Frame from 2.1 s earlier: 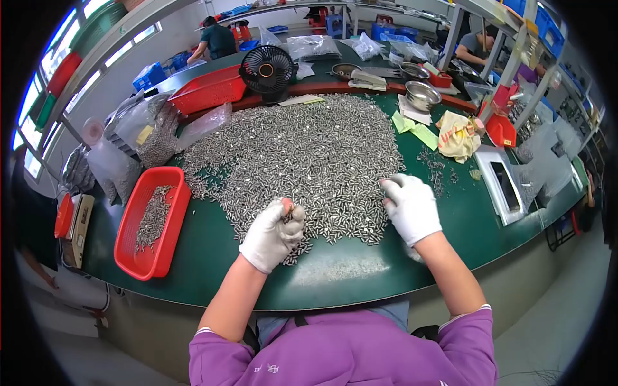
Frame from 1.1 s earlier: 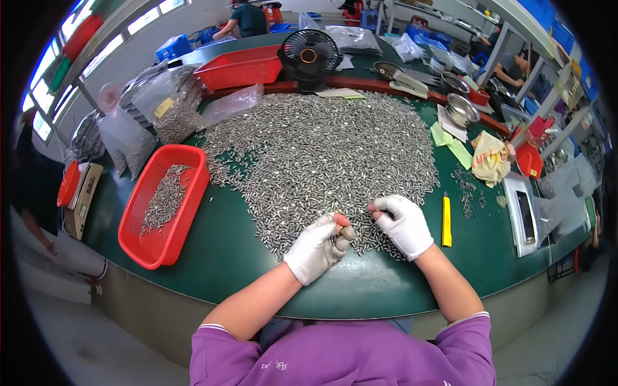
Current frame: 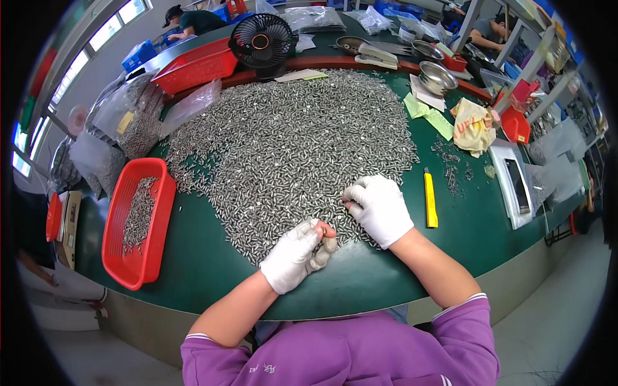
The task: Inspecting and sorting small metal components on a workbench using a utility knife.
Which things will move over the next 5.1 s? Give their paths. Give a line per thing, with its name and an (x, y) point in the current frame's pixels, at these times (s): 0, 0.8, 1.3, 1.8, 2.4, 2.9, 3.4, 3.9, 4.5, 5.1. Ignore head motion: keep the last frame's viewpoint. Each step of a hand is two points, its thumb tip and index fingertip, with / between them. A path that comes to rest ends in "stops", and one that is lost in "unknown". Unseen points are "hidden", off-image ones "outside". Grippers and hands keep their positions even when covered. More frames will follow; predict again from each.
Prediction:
left hand: (321, 227)/(329, 233) (322, 231)/(327, 233) (317, 222)/(328, 233) (323, 229)/(323, 233) (321, 234)/(326, 230) (323, 231)/(326, 232) (311, 226)/(318, 222) (316, 231)/(324, 227) (319, 230)/(324, 230) (323, 236)/(319, 231)
right hand: (348, 205)/(348, 197) (335, 233)/(335, 221) (349, 203)/(352, 199) (353, 204)/(355, 196) (338, 228)/(341, 219) (341, 217)/(340, 209) (356, 204)/(356, 196) (349, 201)/(350, 191) (340, 211)/(341, 205) (328, 238)/(328, 227)

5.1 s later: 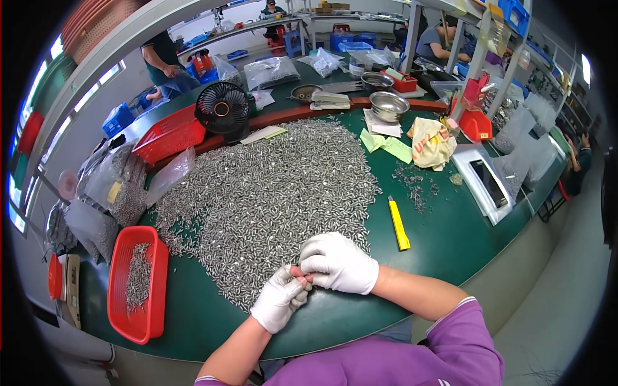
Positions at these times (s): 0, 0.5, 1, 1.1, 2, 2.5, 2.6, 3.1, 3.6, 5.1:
left hand: (303, 278)/(300, 274) (302, 280)/(302, 277) (302, 278)/(303, 273) (300, 276)/(307, 270) (294, 272)/(295, 270) (290, 268)/(295, 265) (290, 267)/(295, 265) (303, 272)/(304, 269) (300, 273)/(308, 271) (293, 269)/(298, 268)
right hand: (307, 279)/(304, 269) (307, 280)/(308, 268) (309, 278)/(306, 267) (309, 275)/(308, 264) (314, 255)/(313, 251) (311, 258)/(311, 251) (311, 257)/(311, 251) (311, 269)/(309, 262) (309, 267)/(306, 261) (321, 249)/(319, 245)

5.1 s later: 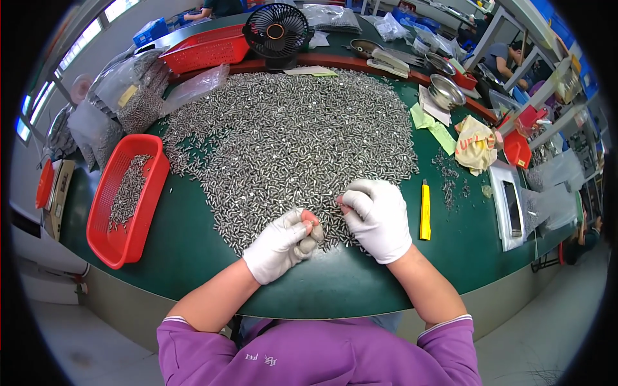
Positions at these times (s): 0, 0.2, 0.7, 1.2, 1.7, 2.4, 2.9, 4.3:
yellow utility knife: (425, 210) (425, 210) (425, 210) (425, 210) (423, 209) (359, 291) (345, 299) (312, 298)
left hand: (308, 222)/(314, 223) (309, 225)/(314, 225) (281, 194)/(288, 202) (128, 171)/(129, 174) (217, 235)/(215, 233) (306, 281)/(307, 280) (309, 278)/(308, 278) (243, 271)/(232, 267)
right hand: (345, 209)/(345, 204) (341, 215)/(342, 210) (348, 198)/(348, 193) (352, 201)/(351, 198) (419, 206)/(430, 201) (365, 305)/(361, 279) (350, 314)/(342, 291) (315, 311)/(296, 292)

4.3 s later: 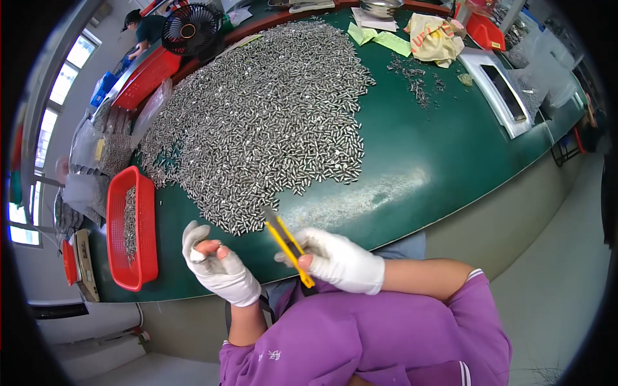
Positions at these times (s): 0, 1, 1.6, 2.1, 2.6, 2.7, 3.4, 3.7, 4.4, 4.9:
yellow utility knife: (290, 248) (394, 88) (398, 97) stops
left hand: (221, 243)/(215, 244) (222, 209)/(219, 202) (243, 180)/(249, 175) (229, 181)/(236, 173) (248, 184)/(254, 176) (249, 183)/(256, 175) (243, 181)/(259, 176) (245, 178)/(258, 178) (247, 179)/(255, 182) (255, 187)/(258, 192)
right hand: (295, 260)/(284, 249) (398, 95)/(403, 94) (312, 133)/(309, 128) (285, 140)/(286, 133) (256, 173)/(253, 171) (254, 179)/(253, 178) (261, 166)/(256, 160) (257, 174)/(252, 168) (256, 188)/(250, 177) (268, 152)/(260, 143)

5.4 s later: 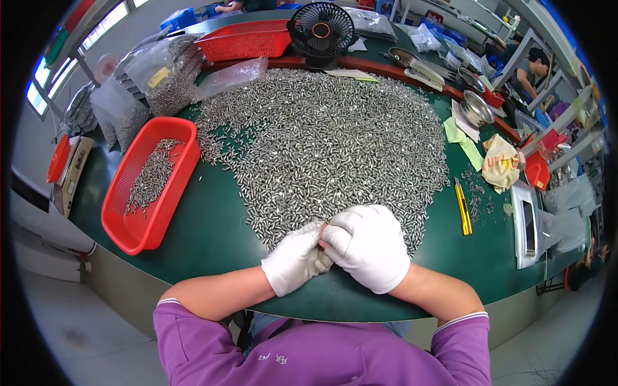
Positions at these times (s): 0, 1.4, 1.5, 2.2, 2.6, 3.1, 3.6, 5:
left hand: (320, 226)/(331, 233) (326, 227)/(334, 223) (326, 227)/(333, 224) (333, 233)/(337, 237) (330, 230)/(334, 238) (331, 235)/(332, 234) (326, 227)/(328, 233) (329, 230)/(335, 239)
right hand: (328, 244)/(333, 236) (363, 195)/(364, 193) (364, 194)/(364, 193) (339, 235)/(340, 229) (367, 210)/(370, 205) (376, 206)/(379, 200) (369, 208)/(370, 207) (365, 212)/(368, 205)

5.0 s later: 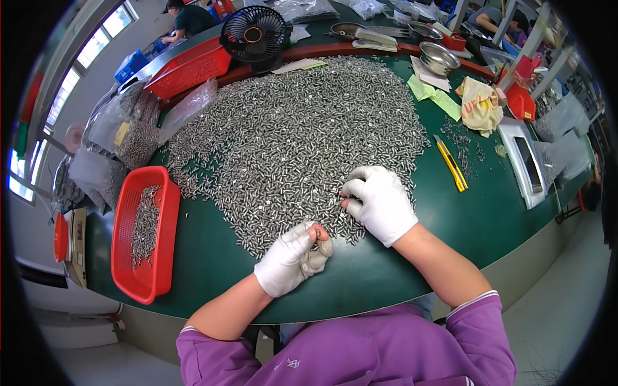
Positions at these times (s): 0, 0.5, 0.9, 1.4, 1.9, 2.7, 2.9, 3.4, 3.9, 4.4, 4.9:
right hand: (348, 199)/(349, 192) (353, 194)/(353, 188) (344, 203)/(343, 197) (337, 208)/(337, 201) (336, 202)/(334, 194) (323, 238)/(322, 229) (327, 236)/(324, 224) (332, 226)/(328, 217) (344, 198)/(347, 193) (328, 236)/(329, 222) (354, 195)/(355, 188)

